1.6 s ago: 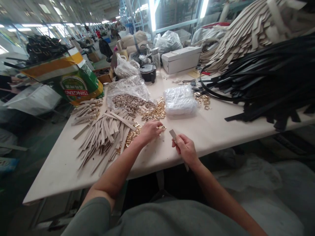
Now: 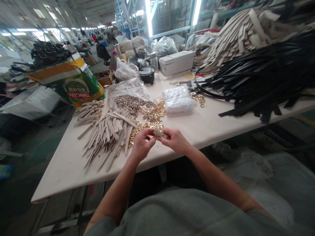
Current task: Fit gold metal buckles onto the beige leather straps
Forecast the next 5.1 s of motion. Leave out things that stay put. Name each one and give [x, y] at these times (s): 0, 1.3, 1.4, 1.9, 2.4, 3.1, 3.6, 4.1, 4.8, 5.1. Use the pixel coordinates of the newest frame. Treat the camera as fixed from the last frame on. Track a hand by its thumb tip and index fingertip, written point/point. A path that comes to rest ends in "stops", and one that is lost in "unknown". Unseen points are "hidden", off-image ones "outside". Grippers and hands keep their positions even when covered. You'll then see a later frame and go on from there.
beige leather strap: [167, 138] [167, 140] [167, 140] [163, 142] [161, 139] [162, 138] [162, 140] [163, 139] [163, 144] [166, 141]
gold metal buckle: [154, 135] [160, 134] [161, 134] [157, 138] [158, 137] [159, 136] [159, 139] [160, 138] [159, 144] [158, 142]
left hand: [157, 137]/[157, 132] [160, 135]/[159, 132] [160, 136]/[159, 132] [155, 134]/[152, 132] [159, 135]/[156, 135] [158, 136]/[156, 136] [156, 136]/[153, 136] [158, 138]/[159, 138] [159, 144]/[157, 141] [159, 146]/[158, 145]
right hand: [159, 139]/[162, 140] [162, 135]/[162, 137] [162, 135]/[161, 137] [163, 143]/[162, 147] [162, 142]/[161, 146] [160, 140]/[163, 146] [161, 141]/[164, 147] [160, 139]/[161, 144] [160, 144]/[165, 150] [160, 140]/[163, 141]

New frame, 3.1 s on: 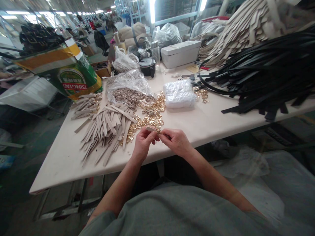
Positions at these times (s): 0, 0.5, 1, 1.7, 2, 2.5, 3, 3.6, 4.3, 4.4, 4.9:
beige leather strap: [161, 134] [161, 137] [162, 135] [162, 140] [165, 137] [165, 120] [177, 111] [169, 115] [156, 120] [154, 121] [153, 123]
gold metal buckle: [158, 132] [158, 135] [159, 134] [158, 140] [157, 138] [158, 134] [172, 126] [170, 129] [158, 132] [158, 133] [158, 136]
small beige keeper loop: hidden hidden hidden hidden hidden [163, 123] [175, 118] [170, 123] [158, 128] [158, 128] [158, 131]
left hand: [157, 132]/[155, 132] [155, 132]/[152, 132] [157, 134]/[158, 134] [158, 140]/[156, 137] [157, 142]/[157, 141] [159, 136]/[158, 134] [155, 121]/[155, 122] [148, 113]/[147, 114] [156, 131]/[153, 130] [157, 133]/[154, 131] [157, 136]/[157, 134]
right hand: [159, 136]/[162, 142] [160, 137]/[163, 144] [159, 135]/[160, 140] [159, 140]/[164, 146] [159, 136]/[162, 138] [158, 136]/[157, 134] [171, 123]/[169, 127] [169, 126]/[169, 133] [159, 133]/[160, 139] [158, 135]/[162, 141] [159, 137]/[162, 142]

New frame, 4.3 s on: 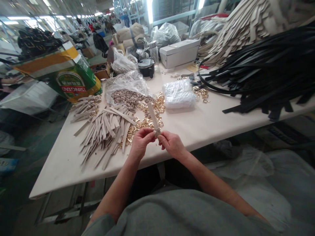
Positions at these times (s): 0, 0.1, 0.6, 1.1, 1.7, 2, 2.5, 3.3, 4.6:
beige leather strap: [155, 121] [153, 122] [152, 125] [153, 126] [152, 127] [152, 126] [150, 129] [152, 132] hidden
left hand: [155, 133]/[152, 132] [156, 135]/[153, 133] [156, 138]/[156, 136] [157, 139]/[157, 137] [158, 142]/[157, 139] [159, 139]/[161, 138] [154, 134]/[153, 132] [161, 137]/[159, 137] [88, 121]/[88, 121]
right hand: [158, 135]/[160, 141] [158, 137]/[161, 143] [159, 139]/[162, 144] [159, 140]/[163, 145] [160, 140]/[156, 141] [159, 142]/[156, 140] [158, 139]/[159, 141] [160, 139]/[161, 142] [162, 136]/[159, 136]

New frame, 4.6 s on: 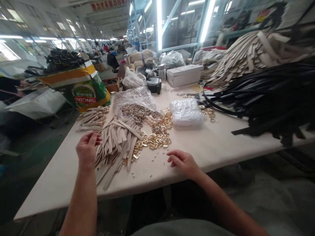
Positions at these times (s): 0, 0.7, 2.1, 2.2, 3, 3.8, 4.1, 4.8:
beige leather strap: [128, 128] hidden [150, 157] [151, 158] [156, 156] [170, 161] [172, 150] [165, 166]
right hand: [171, 155]/[167, 154] [172, 154]/[168, 154] [178, 131]/[176, 129] [175, 134]/[172, 130] [168, 156]/[161, 155] [165, 156]/[164, 156] [174, 145]/[173, 138] [161, 169]/[159, 164]

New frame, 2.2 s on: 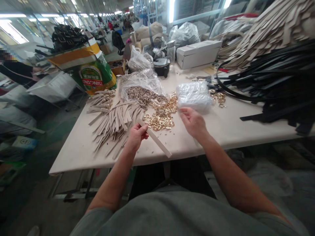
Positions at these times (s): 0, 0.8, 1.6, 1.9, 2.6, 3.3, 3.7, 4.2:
beige leather strap: [155, 138] [158, 137] [172, 141] [175, 132] [167, 145] [168, 146] [172, 146] [174, 143]
left hand: [150, 126]/[146, 126] [145, 131]/[146, 132] [151, 133]/[151, 134] [168, 148]/[165, 146] [157, 144]/[157, 136] [158, 144]/[158, 134] [162, 145]/[163, 145] [160, 141]/[160, 146]
right hand: [179, 117]/[177, 114] [170, 136]/[163, 135] [167, 134]/[166, 136] [176, 126]/[177, 121] [162, 146]/[161, 142] [163, 145]/[163, 146] [166, 142]/[167, 145] [167, 145]/[167, 143]

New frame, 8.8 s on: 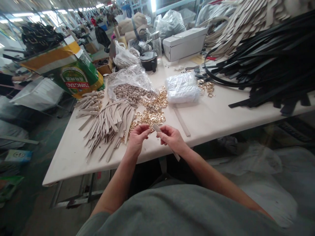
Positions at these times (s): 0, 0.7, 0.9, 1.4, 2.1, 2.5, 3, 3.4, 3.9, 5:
beige leather strap: [166, 141] [167, 142] [168, 142] [173, 147] [166, 141] [164, 141] [161, 139] [160, 139] [158, 139] [163, 139]
gold metal buckle: [151, 130] [156, 136] [156, 136] [162, 141] [155, 134] [156, 136] [156, 136] [157, 136] [155, 137] [160, 138]
left hand: [151, 129]/[148, 127] [154, 134]/[153, 132] [154, 134]/[154, 133] [158, 144]/[160, 142] [153, 134]/[152, 132] [152, 133]/[152, 133] [155, 135]/[155, 136] [156, 136]/[155, 134] [155, 135]/[150, 135] [149, 135]/[158, 137]
right hand: [157, 133]/[158, 134] [155, 134]/[157, 136] [156, 134]/[159, 138] [160, 137]/[163, 141] [159, 137]/[161, 143] [159, 139]/[163, 146] [157, 139]/[159, 145] [158, 139]/[160, 146] [155, 139]/[155, 143] [158, 139]/[168, 146]

